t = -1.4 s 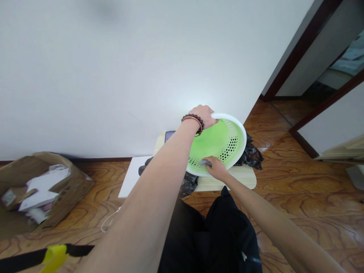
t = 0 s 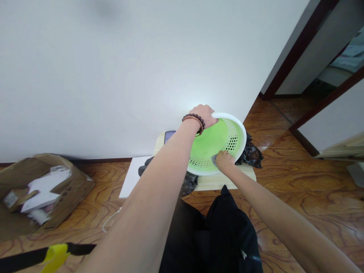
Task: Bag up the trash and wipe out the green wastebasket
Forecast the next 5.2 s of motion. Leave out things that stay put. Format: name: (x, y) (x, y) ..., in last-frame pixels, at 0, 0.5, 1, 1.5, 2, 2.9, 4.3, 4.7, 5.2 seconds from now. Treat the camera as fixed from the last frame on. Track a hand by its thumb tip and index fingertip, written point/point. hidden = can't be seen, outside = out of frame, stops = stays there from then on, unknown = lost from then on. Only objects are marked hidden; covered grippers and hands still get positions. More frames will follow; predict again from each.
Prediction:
small gray wiping cloth: (214, 159) (217, 154) (205, 161) (219, 139) (201, 164) (204, 160) (193, 158) (209, 155) (201, 160)
right hand: (220, 156)/(221, 155) (221, 153)/(218, 152) (209, 162)/(208, 161) (222, 141)/(220, 140) (203, 167)/(200, 163) (209, 161)/(205, 159) (198, 161)/(194, 159) (212, 159)/(210, 158) (206, 162)/(204, 161)

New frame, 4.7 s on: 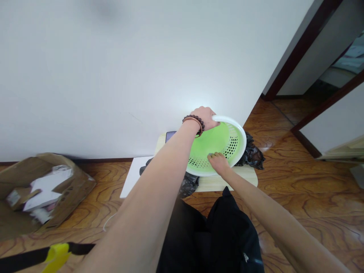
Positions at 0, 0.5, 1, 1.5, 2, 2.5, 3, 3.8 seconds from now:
small gray wiping cloth: (210, 156) (202, 160) (205, 162) (191, 162) (213, 163) (197, 163) (221, 146) (218, 147)
right hand: (213, 159)/(211, 159) (207, 163)/(204, 162) (210, 165)/(206, 162) (198, 166)/(192, 165) (217, 163)/(214, 163) (203, 168)/(196, 165) (224, 150)/(222, 150) (220, 150)/(218, 150)

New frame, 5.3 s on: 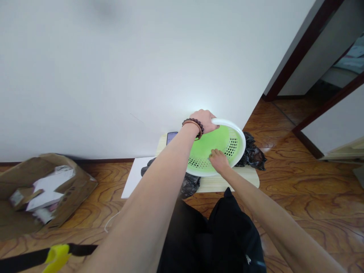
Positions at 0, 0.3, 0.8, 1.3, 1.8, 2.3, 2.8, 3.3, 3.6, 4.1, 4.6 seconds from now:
small gray wiping cloth: (211, 155) (216, 151) (202, 159) (200, 159) (211, 156) (207, 158) (207, 158) (207, 157) (206, 158) (208, 157) (220, 154)
right hand: (213, 158)/(211, 158) (219, 153)/(218, 152) (207, 162)/(204, 161) (204, 163)/(199, 161) (215, 158)/(213, 158) (210, 160)/(209, 159) (211, 160)/(209, 160) (211, 161)/(208, 160) (211, 162)/(208, 161) (212, 160)/(209, 160) (222, 159)/(220, 159)

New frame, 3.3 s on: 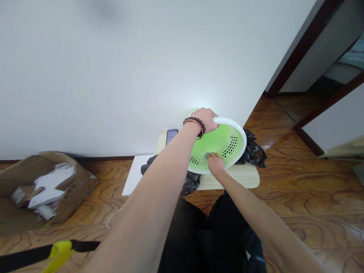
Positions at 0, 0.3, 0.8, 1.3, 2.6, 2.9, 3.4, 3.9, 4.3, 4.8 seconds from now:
small gray wiping cloth: (207, 155) (206, 156) (208, 155) (221, 152) (223, 154) (217, 153) (215, 155) (213, 157) (225, 144) (214, 151)
left hand: (218, 125)/(216, 123) (218, 125)/(215, 122) (220, 126)/(218, 122) (223, 127)/(221, 126) (214, 115)/(210, 113) (213, 114)/(206, 114) (211, 115)/(208, 115) (213, 117)/(211, 115) (210, 117)/(208, 116) (217, 122)/(217, 120)
right hand: (212, 159)/(209, 158) (211, 160)/(208, 159) (213, 158)/(210, 158) (222, 157)/(221, 157) (228, 157)/(223, 154) (221, 157)/(217, 153) (219, 158)/(216, 154) (217, 159)/(214, 156) (226, 146)/(225, 147) (218, 152)/(215, 152)

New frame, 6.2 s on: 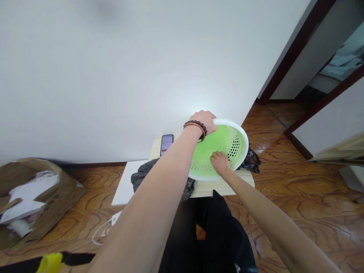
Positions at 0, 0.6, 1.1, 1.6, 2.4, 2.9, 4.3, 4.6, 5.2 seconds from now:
small gray wiping cloth: (212, 157) (204, 163) (203, 165) (219, 156) (212, 164) (202, 165) (223, 153) (202, 167) (204, 163)
right hand: (214, 159)/(211, 160) (208, 164)/(205, 165) (207, 167)/(205, 165) (221, 157)/(219, 157) (215, 166)/(212, 164) (205, 167)/(204, 165) (224, 156)/(223, 157) (205, 172)/(200, 167) (207, 168)/(204, 165)

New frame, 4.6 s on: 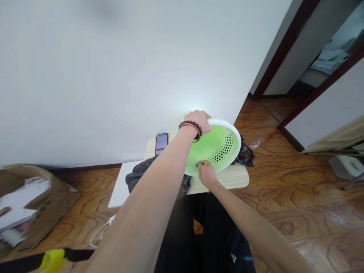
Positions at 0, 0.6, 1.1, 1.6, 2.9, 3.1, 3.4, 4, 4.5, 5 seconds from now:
small gray wiping cloth: (200, 165) (201, 161) (213, 156) (208, 154) (196, 161) (211, 149) (195, 159) (199, 160) (212, 155) (214, 155)
right hand: (203, 170)/(197, 165) (204, 166)/(201, 162) (216, 158)/(213, 157) (213, 156)/(209, 154) (198, 163)/(195, 159) (214, 153)/(211, 152) (200, 162)/(198, 159) (203, 163)/(200, 160) (215, 157)/(212, 156) (217, 157)/(215, 157)

